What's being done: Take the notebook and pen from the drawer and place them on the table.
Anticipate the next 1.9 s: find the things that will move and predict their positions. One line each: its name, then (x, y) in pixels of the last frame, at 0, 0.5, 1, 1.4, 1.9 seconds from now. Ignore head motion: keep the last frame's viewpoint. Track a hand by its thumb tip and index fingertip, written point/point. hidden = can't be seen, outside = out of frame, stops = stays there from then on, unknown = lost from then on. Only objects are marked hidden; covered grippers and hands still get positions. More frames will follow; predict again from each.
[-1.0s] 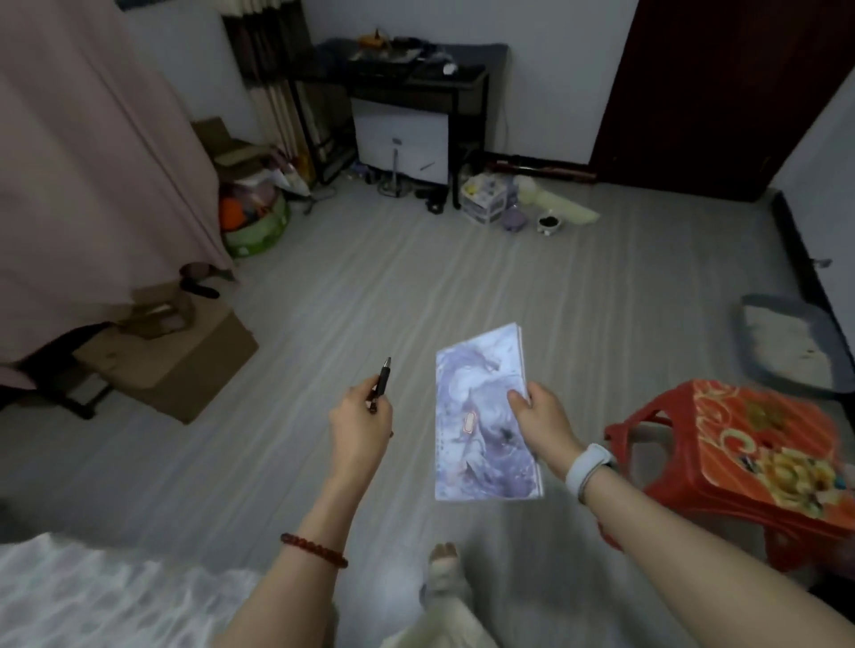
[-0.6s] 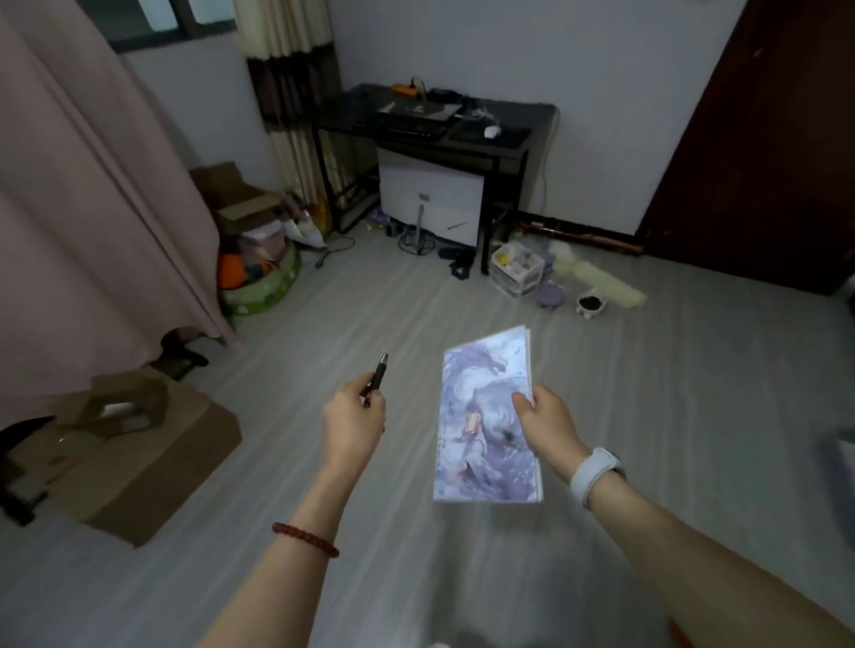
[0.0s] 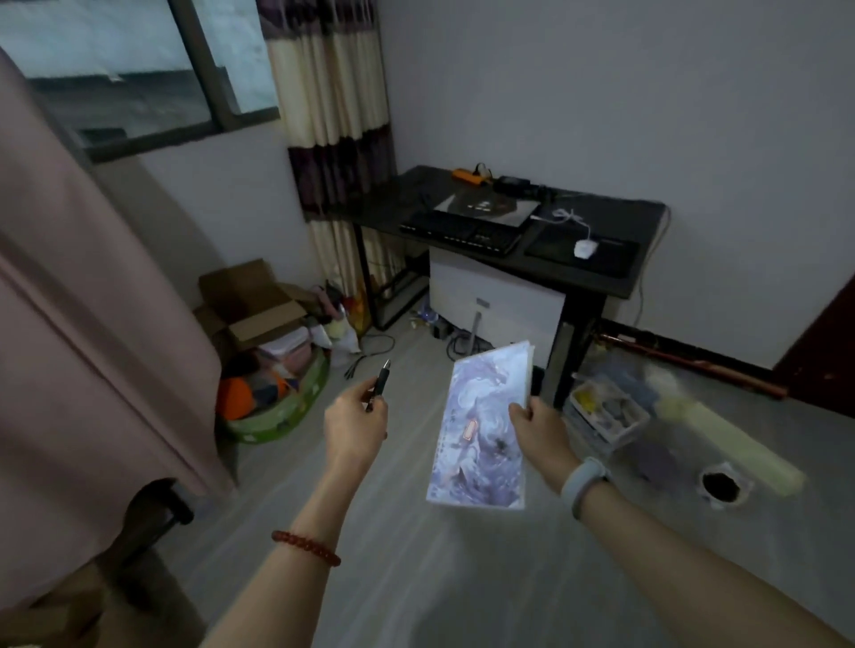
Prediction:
purple illustrated notebook: (481, 429) (395, 247) (384, 192) (372, 205) (364, 198)
black pen: (378, 385) (334, 222) (350, 180) (346, 186) (365, 192)
left hand: (373, 394)/(372, 371) (331, 224)/(334, 219) (349, 182)/(352, 178) (345, 187)/(347, 186) (363, 194)/(360, 192)
right hand: (511, 403)/(512, 419) (413, 235)/(415, 242) (397, 189)/(395, 188) (383, 204)/(381, 206) (379, 194)/(377, 201)

